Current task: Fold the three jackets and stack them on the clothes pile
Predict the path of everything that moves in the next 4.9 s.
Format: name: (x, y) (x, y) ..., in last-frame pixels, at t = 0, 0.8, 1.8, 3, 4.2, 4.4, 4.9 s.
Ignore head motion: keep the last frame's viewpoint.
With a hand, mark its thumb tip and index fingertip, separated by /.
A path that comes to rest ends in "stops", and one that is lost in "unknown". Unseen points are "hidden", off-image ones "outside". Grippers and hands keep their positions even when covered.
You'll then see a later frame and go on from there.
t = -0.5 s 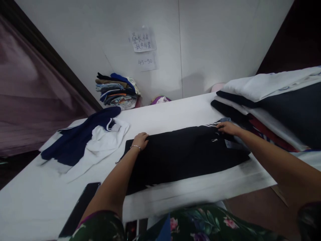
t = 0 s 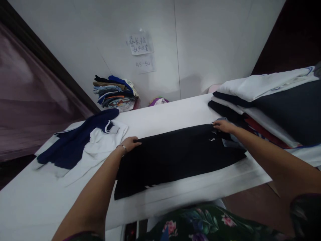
black jacket with gray collar: (178, 155) (179, 157) (178, 154) (181, 155) (171, 155) (171, 155) (169, 154)
left hand: (141, 143)/(139, 143) (136, 145)/(134, 140) (146, 150)/(144, 141) (126, 176)/(119, 171) (129, 181)/(127, 176) (134, 183)/(131, 176) (140, 186)/(138, 176)
right hand: (212, 127)/(211, 128) (208, 124)/(209, 124) (201, 133)/(200, 126) (203, 165)/(202, 155) (241, 162)/(239, 155) (249, 161)/(247, 154) (240, 137)/(243, 135)

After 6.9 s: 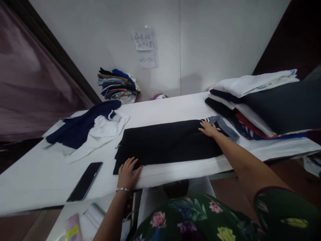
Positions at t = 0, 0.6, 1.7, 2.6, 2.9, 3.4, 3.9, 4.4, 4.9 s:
black jacket with gray collar: (171, 142) (177, 141) (176, 141) (170, 141) (171, 142) (170, 141) (170, 143) (170, 140) (168, 140)
left hand: (140, 167)/(138, 159) (136, 154)/(137, 151) (144, 156)/(144, 154) (146, 156)/(146, 157) (145, 156)/(146, 157) (144, 156)/(145, 158) (144, 155)/(144, 158) (173, 150)/(175, 149) (186, 138)/(186, 139)
right hand: (199, 128)/(199, 124) (203, 142)/(202, 138) (210, 145)/(208, 142) (215, 148)/(212, 145) (208, 144)/(205, 142) (204, 142)/(203, 143) (205, 137)/(204, 140) (210, 138)/(208, 137) (221, 139)/(218, 137)

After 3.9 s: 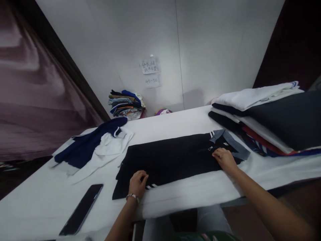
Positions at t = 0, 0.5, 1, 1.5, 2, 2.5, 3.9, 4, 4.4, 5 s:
black jacket with gray collar: (176, 159) (177, 156) (174, 157) (170, 156) (171, 158) (170, 158) (188, 158) (185, 158) (185, 158) (185, 160)
left hand: (147, 174)/(147, 177) (178, 168)/(180, 167) (191, 154)/(192, 155) (190, 150)/(190, 151) (189, 150)/(190, 148) (188, 147)/(187, 145) (183, 150)/(179, 147) (173, 149)/(169, 147) (150, 154)/(145, 151) (150, 153)/(145, 150)
right hand: (213, 152)/(212, 156) (218, 154)/(215, 153) (231, 155)/(227, 153) (231, 154)/(228, 151) (198, 163)/(199, 153) unknown

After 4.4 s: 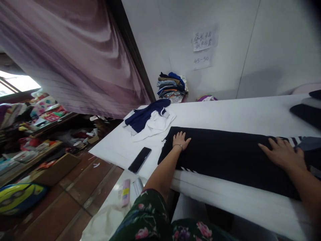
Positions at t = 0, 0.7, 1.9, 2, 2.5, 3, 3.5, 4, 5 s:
black jacket with gray collar: (231, 155) (231, 159) (230, 157) (230, 157) (229, 158) (223, 153) (208, 150) (208, 149) (205, 149)
left hand: (190, 138)/(185, 133) (190, 138)/(185, 133) (170, 138)/(167, 139) (170, 136)/(167, 138) (170, 140)/(165, 138) (173, 139)/(168, 138) (168, 133)/(163, 131) (177, 134)/(173, 126) (186, 142)/(183, 136)
right hand: (263, 144)/(270, 139) (262, 145)/(270, 139) (263, 145)/(270, 140) (263, 144)/(271, 140) (262, 144)/(270, 140) (260, 143)/(268, 139) (252, 143)/(259, 138) (254, 141)/(259, 136) (273, 145)/(279, 138)

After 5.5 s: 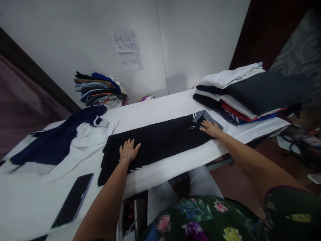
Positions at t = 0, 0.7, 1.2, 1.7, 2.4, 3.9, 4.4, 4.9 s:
black jacket with gray collar: (160, 141) (165, 141) (167, 141) (168, 139) (167, 141) (168, 141) (160, 143) (158, 142)
left hand: (139, 144)/(133, 140) (127, 162)/(126, 160) (122, 164)/(121, 162) (113, 168)/(109, 165) (112, 168)/(108, 166) (111, 150)/(108, 155) (113, 148)/(110, 152) unknown
right hand: (200, 128)/(200, 124) (185, 134)/(184, 131) (185, 133)/(185, 133) (186, 133)/(186, 132) (186, 134)/(185, 134) (151, 158)/(148, 150) (159, 141)/(158, 133) (178, 124)/(180, 118)

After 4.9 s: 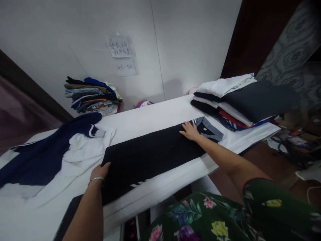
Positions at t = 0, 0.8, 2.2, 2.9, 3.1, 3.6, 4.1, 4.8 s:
black jacket with gray collar: (160, 151) (166, 151) (167, 151) (164, 151) (165, 151) (169, 150) (170, 150) (171, 149)
right hand: (180, 132)/(181, 126) (183, 135)/(182, 132) (181, 140)/(180, 143) (176, 155)/(172, 150) (179, 153)/(176, 146) (170, 158)/(167, 149) (156, 161)/(153, 150) (156, 167)/(153, 158)

